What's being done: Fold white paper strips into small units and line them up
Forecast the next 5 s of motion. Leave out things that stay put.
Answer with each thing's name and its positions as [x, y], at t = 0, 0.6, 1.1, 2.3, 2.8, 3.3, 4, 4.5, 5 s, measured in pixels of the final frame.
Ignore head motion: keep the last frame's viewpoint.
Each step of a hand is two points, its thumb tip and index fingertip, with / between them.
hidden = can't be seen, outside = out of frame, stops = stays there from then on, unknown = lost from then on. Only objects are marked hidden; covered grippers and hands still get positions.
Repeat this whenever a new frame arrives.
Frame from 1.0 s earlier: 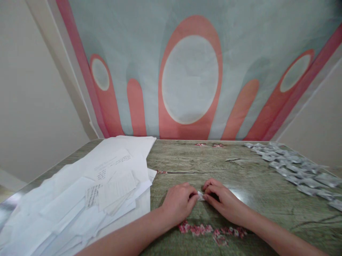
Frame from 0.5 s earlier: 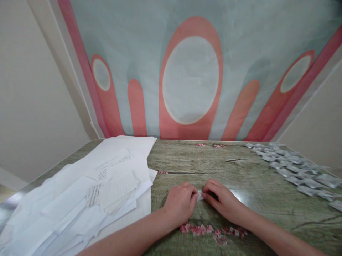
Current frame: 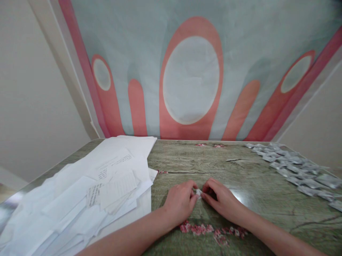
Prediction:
left hand: [197, 196]/[198, 190] [198, 196]/[200, 194] [198, 196]/[199, 194] [195, 196]/[198, 190] [203, 209]/[201, 192] [205, 215]/[201, 192] [206, 217]/[198, 192] [199, 208]/[196, 193] [199, 208]/[196, 194]
right hand: [204, 194]/[206, 195] [204, 192]/[207, 196] [203, 192]/[206, 195] [205, 191]/[205, 195] [205, 191]/[205, 195] [209, 200]/[199, 195] [207, 200]/[200, 194] [209, 199]/[199, 194] [206, 201]/[197, 195]

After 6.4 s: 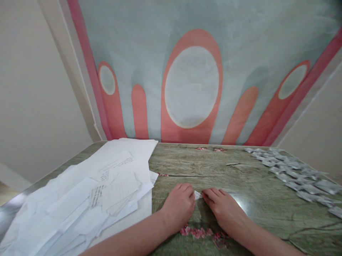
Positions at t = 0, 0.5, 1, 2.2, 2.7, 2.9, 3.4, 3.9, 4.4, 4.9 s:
small folded white paper: [198, 196] [197, 195] [198, 197] [201, 197] [202, 202] [202, 201] stops
left hand: [196, 202]/[196, 199] [195, 200]/[193, 201] [197, 201]/[200, 198] [198, 196]/[197, 200] [203, 205]/[208, 200] [202, 207]/[204, 197] [200, 204]/[202, 194] [200, 205]/[204, 196] [199, 206]/[201, 196] [197, 201]/[202, 196]
right hand: [211, 203]/[202, 198] [205, 201]/[198, 196] [205, 198]/[199, 198] [207, 193]/[204, 201] [206, 200]/[201, 202] [205, 200]/[203, 199] [203, 198]/[207, 200] [203, 203]/[201, 201] [203, 203]/[201, 202] [206, 202]/[201, 199]

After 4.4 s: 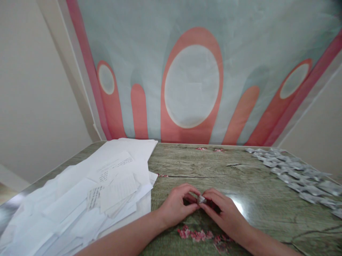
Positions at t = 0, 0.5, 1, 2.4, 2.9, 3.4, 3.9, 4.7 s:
left hand: [199, 208]/[202, 198] [197, 203]/[202, 197] [196, 203]/[203, 202] [197, 201]/[200, 197] [197, 199]/[198, 196] [196, 198]/[197, 196] [195, 197]/[196, 198] [191, 206]/[195, 205]

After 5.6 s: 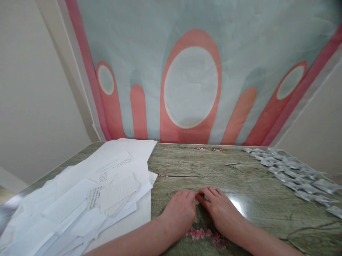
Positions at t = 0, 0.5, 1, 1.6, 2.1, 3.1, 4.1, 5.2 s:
small folded white paper: [197, 200] [197, 198] [196, 198] [197, 197] [197, 197] [199, 201] [203, 211] [198, 199]
left hand: [192, 207]/[194, 202] [190, 209]/[195, 200] [191, 208]/[194, 202] [192, 201]/[197, 199] [196, 204]/[199, 200] [200, 205]/[197, 205] [200, 206]/[200, 209] [195, 202]/[195, 202]
right hand: [205, 205]/[197, 200] [208, 201]/[197, 194] [208, 203]/[197, 201] [207, 202]/[197, 195] [204, 200]/[200, 198] [205, 203]/[206, 208] [209, 204]/[201, 206] [205, 202]/[201, 204]

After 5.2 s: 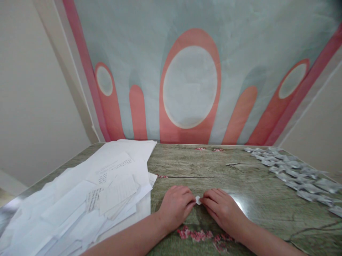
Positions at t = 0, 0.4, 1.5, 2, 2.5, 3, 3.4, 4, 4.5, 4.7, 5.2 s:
right hand: [205, 204]/[201, 205] [205, 204]/[203, 207] [203, 201]/[204, 205] [203, 202]/[205, 208] [203, 203]/[205, 208] [203, 203]/[205, 207] [203, 203]/[206, 206] [203, 202]/[203, 202] [207, 207]/[199, 210] stops

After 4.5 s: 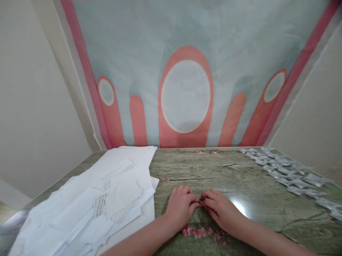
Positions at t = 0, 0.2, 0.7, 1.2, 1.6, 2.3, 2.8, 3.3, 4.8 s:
left hand: [199, 205]/[198, 205] [199, 206]/[197, 208] [196, 206]/[197, 207] [199, 209]/[197, 209] [200, 208]/[199, 209] [201, 212]/[200, 212] [200, 203]/[200, 207] [200, 204]/[199, 207] [201, 205]/[200, 211]
right hand: [207, 206]/[199, 209] [209, 208]/[199, 210] [206, 209]/[198, 209] [205, 205]/[201, 207] [205, 206]/[202, 209] [207, 209]/[208, 218] [206, 206]/[207, 212] [203, 207]/[207, 216] [205, 204]/[208, 216]

